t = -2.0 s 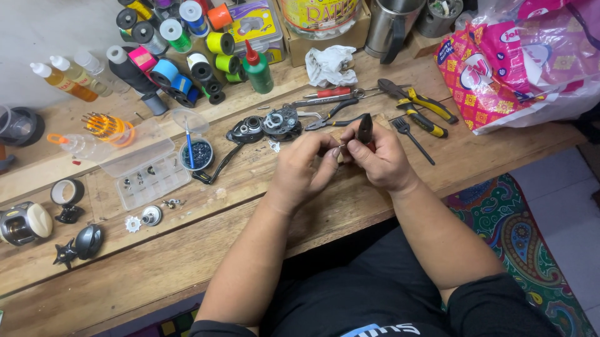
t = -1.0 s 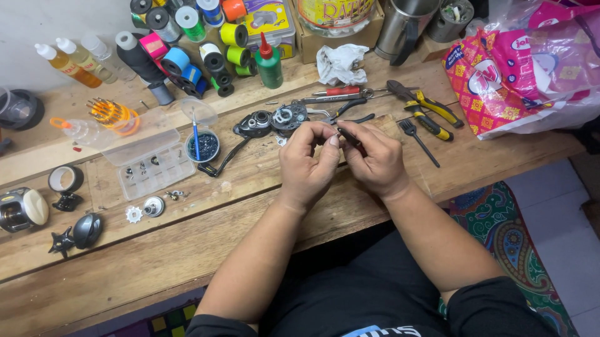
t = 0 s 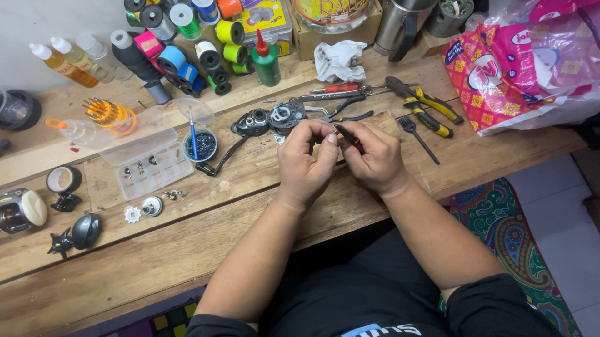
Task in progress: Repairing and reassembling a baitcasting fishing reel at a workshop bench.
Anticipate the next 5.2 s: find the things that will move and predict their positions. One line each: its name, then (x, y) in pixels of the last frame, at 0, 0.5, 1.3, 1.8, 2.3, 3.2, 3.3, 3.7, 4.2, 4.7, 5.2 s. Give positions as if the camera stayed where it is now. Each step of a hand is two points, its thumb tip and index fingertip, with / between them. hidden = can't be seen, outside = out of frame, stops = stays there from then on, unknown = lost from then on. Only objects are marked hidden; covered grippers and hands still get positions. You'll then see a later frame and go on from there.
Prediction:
red-handled pliers: (349, 136) (351, 139) (353, 141) (352, 141) (352, 142) (354, 148) (355, 149) (356, 151) (354, 151) (354, 147) (353, 146)
small metal wire spring: (336, 133) (339, 136) (340, 141) (340, 145) (341, 144) (339, 139) stops
left hand: (331, 134)/(330, 137) (334, 135)/(333, 140) (334, 136)/(338, 143) (332, 135)/(336, 141) (334, 135)/(338, 142) (336, 139)/(334, 148) (337, 139)/(333, 148) (340, 142)/(335, 150) (340, 144)/(337, 150) (337, 141)/(337, 137) (339, 142)/(340, 132)
right hand: (338, 134)/(337, 130) (340, 137)/(343, 139) (347, 142)/(348, 144) (350, 145)/(349, 144) (351, 146)/(349, 145) (346, 154)/(352, 162) (346, 155)/(352, 165) (347, 157)/(354, 167) (345, 158)/(352, 167) (344, 152)/(351, 163) (344, 153)/(352, 163)

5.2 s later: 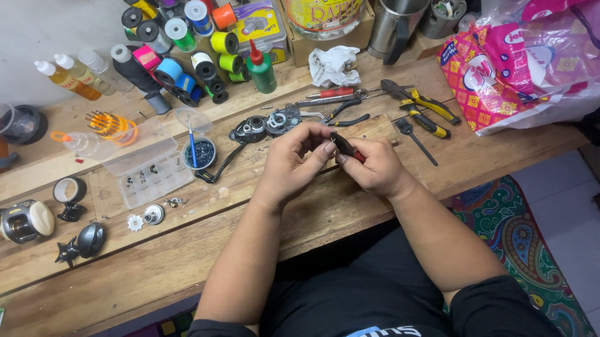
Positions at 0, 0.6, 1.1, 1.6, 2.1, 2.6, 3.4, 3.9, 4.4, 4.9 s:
left hand: (331, 143)/(332, 134) (330, 144)/(332, 129) (325, 143)/(328, 133) (319, 144)/(323, 135) (324, 156)/(327, 150) (333, 154)/(332, 150) (334, 145)/(337, 152) (333, 150)/(335, 156) stops
right hand: (338, 154)/(347, 164) (335, 151)/(336, 158) (332, 155)/(341, 165) (333, 158)/(346, 166) (350, 165)/(362, 166) (356, 162)/(369, 165) (354, 160)/(365, 164) (350, 164)/(366, 168) stops

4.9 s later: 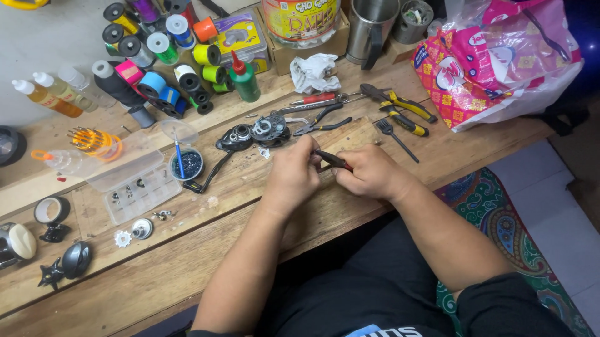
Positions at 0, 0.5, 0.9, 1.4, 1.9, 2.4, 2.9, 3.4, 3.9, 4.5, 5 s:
red-handled pliers: (336, 161) (340, 152) (343, 155) (350, 157) (363, 150) (360, 142) (366, 144) (361, 152) stops
small metal wire spring: hidden (326, 147) (329, 153) (330, 153) (329, 146) (334, 153) (335, 150) (335, 152) (337, 159) (335, 152) (334, 158)
left hand: (321, 154)/(317, 157) (323, 149)/(324, 146) (326, 148)/(326, 146) (324, 148)/(327, 148) (322, 148)/(324, 150) (327, 152)/(328, 148) (333, 156)/(331, 146) (335, 155)/(335, 148) (339, 162)/(336, 156) (331, 155)/(330, 150) (332, 156)/(328, 157)
right hand: (332, 169)/(350, 173) (333, 157)/(345, 168) (337, 158)/(334, 161) (338, 155)/(333, 156) (347, 153)/(341, 145) (336, 150)/(335, 150) (339, 149)/(340, 147) (337, 153)/(337, 153) (337, 154)/(336, 157) (335, 154)/(335, 149) (333, 155)/(336, 150)

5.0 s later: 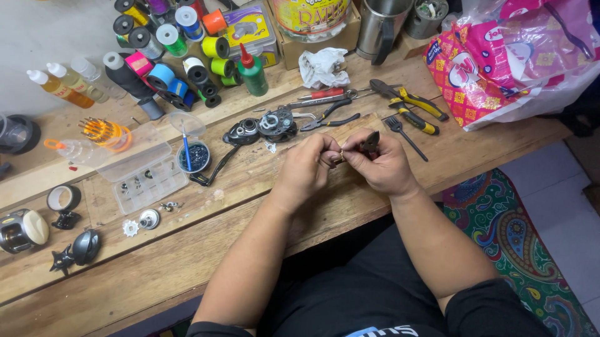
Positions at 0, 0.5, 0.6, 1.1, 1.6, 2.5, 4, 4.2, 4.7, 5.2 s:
red-handled pliers: (370, 145) (370, 142) (369, 142) (356, 150) (347, 149) (351, 149) (354, 150) stops
small metal wire spring: (341, 153) (344, 154) (344, 155) (330, 146) (331, 148) (336, 149) stops
left hand: (340, 151)/(336, 152) (345, 154)/(341, 152) (346, 155)/(343, 152) (324, 142)/(326, 143) (327, 145)/(329, 146) (331, 146)/(333, 149) (336, 148)/(338, 155) stops
right hand: (341, 150)/(344, 145) (345, 148)/(347, 148) (345, 149)/(345, 151) (339, 146)/(335, 137) (342, 144)/(336, 127) (346, 137)/(341, 130) (345, 137)/(345, 125) (345, 137)/(346, 126) (346, 137)/(351, 141) (345, 136)/(353, 146)

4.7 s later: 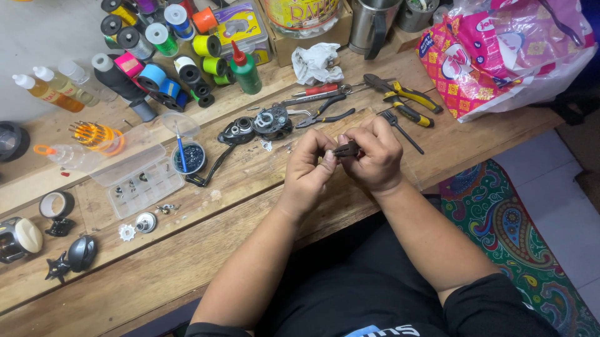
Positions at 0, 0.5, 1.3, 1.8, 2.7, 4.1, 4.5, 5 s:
left hand: (330, 149)/(329, 155) (330, 147)/(332, 152) (335, 145)/(337, 147) (337, 145)/(339, 150) (330, 143)/(336, 148) stops

